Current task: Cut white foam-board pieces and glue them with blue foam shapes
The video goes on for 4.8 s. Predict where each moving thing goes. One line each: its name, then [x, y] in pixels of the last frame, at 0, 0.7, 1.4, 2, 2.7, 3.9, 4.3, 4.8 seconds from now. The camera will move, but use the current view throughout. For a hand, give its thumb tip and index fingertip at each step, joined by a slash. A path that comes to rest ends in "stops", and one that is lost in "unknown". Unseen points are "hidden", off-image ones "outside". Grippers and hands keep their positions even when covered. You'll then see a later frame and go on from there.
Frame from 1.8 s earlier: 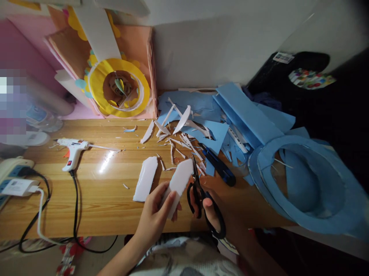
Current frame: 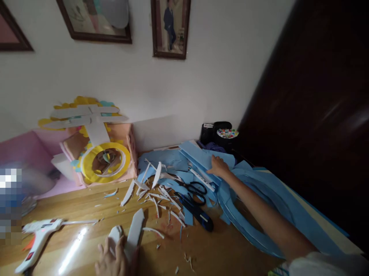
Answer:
pointed white foam-board piece: [134, 232] [134, 232] [126, 204] [182, 172] [204, 151] [209, 146] [207, 149] [204, 155]
blue foam ring frame with long stem: [229, 184] [183, 185] [180, 192] [175, 195] [175, 189] [180, 191] stops
left hand: [130, 247]/[124, 235] [187, 192]/[184, 171] [131, 215]/[126, 210] [176, 181]/[179, 169] [190, 165]/[178, 149] [195, 164]/[184, 148] [195, 166]/[185, 150] [193, 169]/[183, 155]
right hand: [208, 162]/[210, 158] [170, 175]/[190, 128] [177, 159]/[181, 162] [194, 165]/[191, 164] [213, 147]/[212, 148] [216, 147]/[216, 145] [214, 147]/[213, 147] [210, 150]/[209, 149]

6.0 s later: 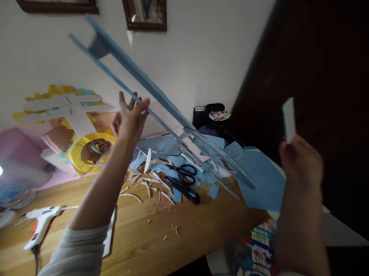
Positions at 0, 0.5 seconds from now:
pointed white foam-board piece: [289, 124] [231, 194]
blue foam ring frame with long stem: [173, 121] [181, 178]
left hand: [148, 103]/[129, 88] [150, 203]/[149, 194]
right hand: [289, 141]/[293, 138] [235, 207]/[229, 203]

